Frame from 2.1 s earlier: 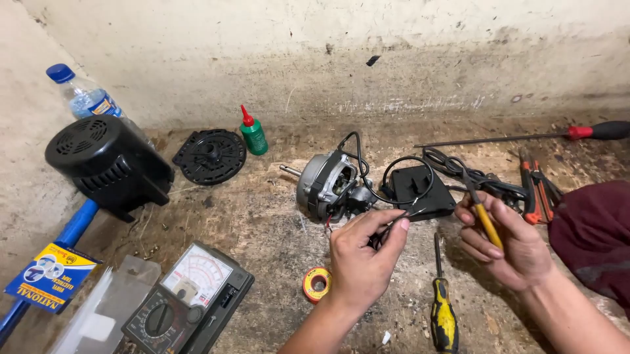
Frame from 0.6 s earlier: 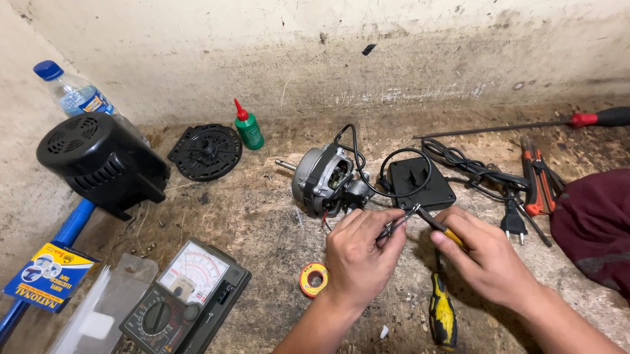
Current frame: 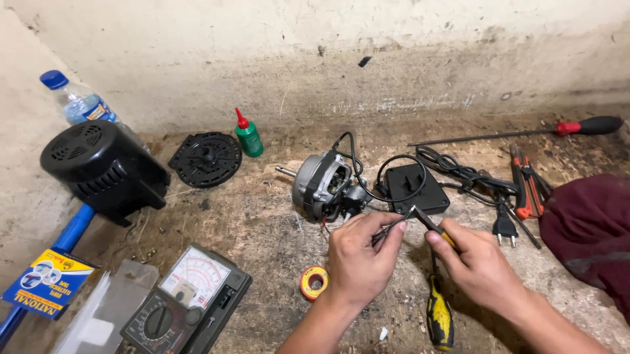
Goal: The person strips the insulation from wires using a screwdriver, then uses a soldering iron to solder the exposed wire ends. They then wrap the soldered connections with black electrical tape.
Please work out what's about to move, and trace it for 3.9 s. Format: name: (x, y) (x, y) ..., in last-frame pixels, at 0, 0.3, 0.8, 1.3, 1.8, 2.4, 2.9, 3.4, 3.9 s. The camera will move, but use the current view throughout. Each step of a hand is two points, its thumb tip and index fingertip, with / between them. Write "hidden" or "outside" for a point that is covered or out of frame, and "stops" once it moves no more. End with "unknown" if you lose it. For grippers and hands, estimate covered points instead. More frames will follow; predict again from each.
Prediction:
yellow-handled pliers: (441, 234) (561, 175) (472, 215) (445, 233) (450, 234) (458, 233) (434, 235) (425, 235) (448, 227)
small black capacitor with wire leads: (379, 239) (371, 237) (376, 237) (378, 240) (380, 241) (402, 249) (403, 250) (401, 252) (399, 260)
left hand: (402, 226)/(401, 217) (395, 223)/(395, 215) (396, 222)/(404, 225) (398, 226)/(404, 227) (405, 229)/(410, 229) (405, 230)/(407, 222) (399, 223)/(400, 218) (398, 223)/(400, 218) (401, 227)/(409, 233)
right hand: (431, 241)/(446, 252) (545, 165)/(538, 189) (456, 220)/(440, 216) (436, 242)/(430, 232) (435, 241)/(425, 227) (436, 234)/(434, 224) (415, 245)/(416, 224) (408, 245)/(409, 231) (434, 235)/(428, 219)

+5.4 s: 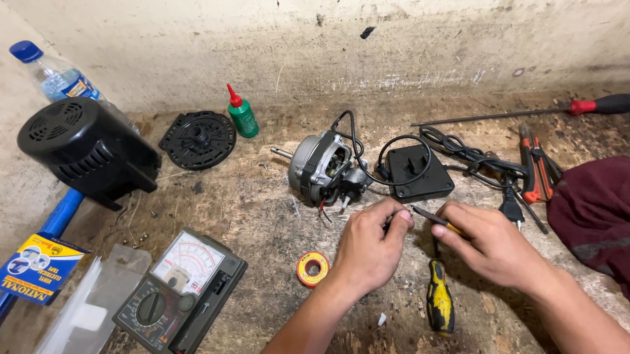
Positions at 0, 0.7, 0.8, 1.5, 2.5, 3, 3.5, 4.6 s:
yellow-handled pliers: (445, 225) (521, 175) (538, 169) (576, 147) (458, 196) (458, 201) stops
small black capacitor with wire leads: hidden (384, 222) (382, 221) (385, 230) (390, 230) (408, 248) (419, 241) (413, 247)
left hand: (408, 215)/(410, 225) (402, 211)/(409, 217) (402, 209)/(410, 216) (400, 225)/(408, 208) (406, 222)/(403, 220) (402, 216)/(401, 202) (310, 220)/(323, 207) (335, 202)/(334, 191)
right hand: (435, 235)/(456, 236) (509, 178)/(511, 204) (530, 164)/(543, 193) (561, 152)/(561, 147) (452, 208)/(453, 194) (420, 231)/(416, 219) (424, 227)/(422, 212) (416, 235)/(413, 217)

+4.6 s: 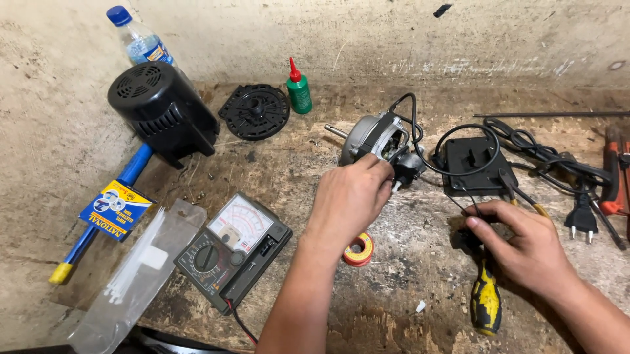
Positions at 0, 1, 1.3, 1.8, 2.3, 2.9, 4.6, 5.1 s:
small black capacitor with wire leads: (466, 240) (468, 241) (467, 241) (466, 243) (468, 245) (410, 244) (393, 253) (393, 253)
left hand: (391, 184)/(390, 173) (391, 177)/(393, 170) (394, 177)/(399, 168) (376, 175)/(381, 178) (347, 209)/(363, 198) (353, 195)/(354, 191) (386, 231)/(382, 228) (378, 232)/(376, 231)
right hand: (471, 229)/(470, 210) (467, 232)/(466, 214) (468, 232)/(467, 213) (468, 233)/(466, 214) (467, 235)/(466, 218) (413, 230)/(407, 218) unknown

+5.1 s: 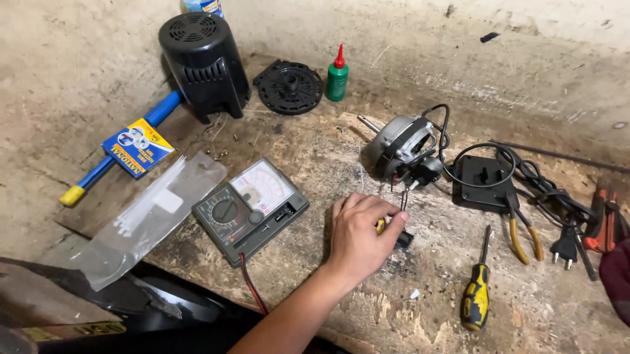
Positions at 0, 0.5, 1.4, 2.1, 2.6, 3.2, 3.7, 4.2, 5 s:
red and yellow solder spool: (381, 227) (381, 236) hidden hidden (388, 247) stops
orange-handled soldering iron: hidden (608, 103) (558, 188) (502, 200) (485, 200) stops
left hand: (401, 217)/(398, 216) (402, 218)/(398, 218) (402, 213)/(394, 219) (397, 205)/(392, 219) (397, 210)/(390, 226) stops

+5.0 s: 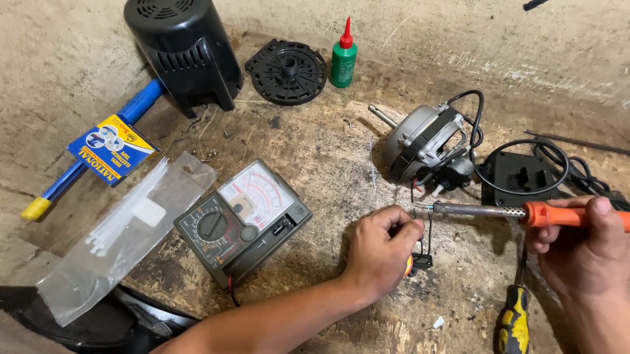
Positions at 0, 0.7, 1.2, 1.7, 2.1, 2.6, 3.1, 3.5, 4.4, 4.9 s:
orange-handled soldering iron: (534, 213) (532, 213) (533, 213) (531, 212) (531, 212) (530, 212) (532, 213) (531, 214) (560, 216) (608, 183)
right hand: (598, 205)/(561, 215) (596, 202)/(551, 208) (598, 201)/(551, 209) (598, 200)/(551, 207) (597, 200)/(550, 207) (595, 201)/(548, 206) (599, 202)/(552, 208) (596, 202)/(548, 208) outside/(582, 210) unknown

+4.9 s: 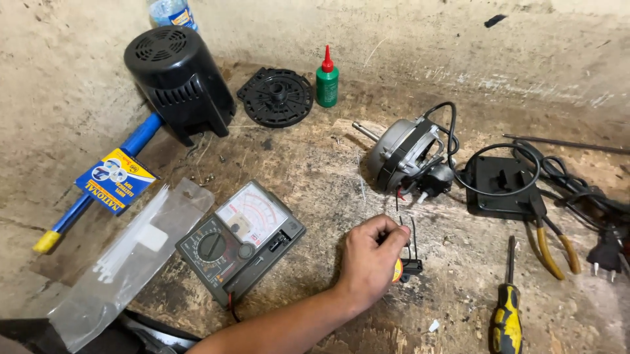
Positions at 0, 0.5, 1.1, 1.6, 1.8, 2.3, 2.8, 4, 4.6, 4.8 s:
red and yellow solder spool: (397, 270) (397, 269) (398, 267) (399, 266) (399, 268) (398, 268) (399, 268) (399, 263) (386, 264) (388, 262)
orange-handled soldering iron: (582, 179) (617, 153) (586, 156) (566, 156) (562, 157) (562, 157) (562, 157) (566, 158) (591, 154) (588, 157)
left hand: (405, 232)/(403, 246) (406, 230)/(404, 246) (409, 229)/(406, 247) (407, 231)/(404, 249) (408, 231)/(404, 248) (409, 230)/(405, 246) (408, 228)/(404, 246) (409, 223)/(407, 235) (403, 230)/(403, 238) (400, 221)/(399, 224)

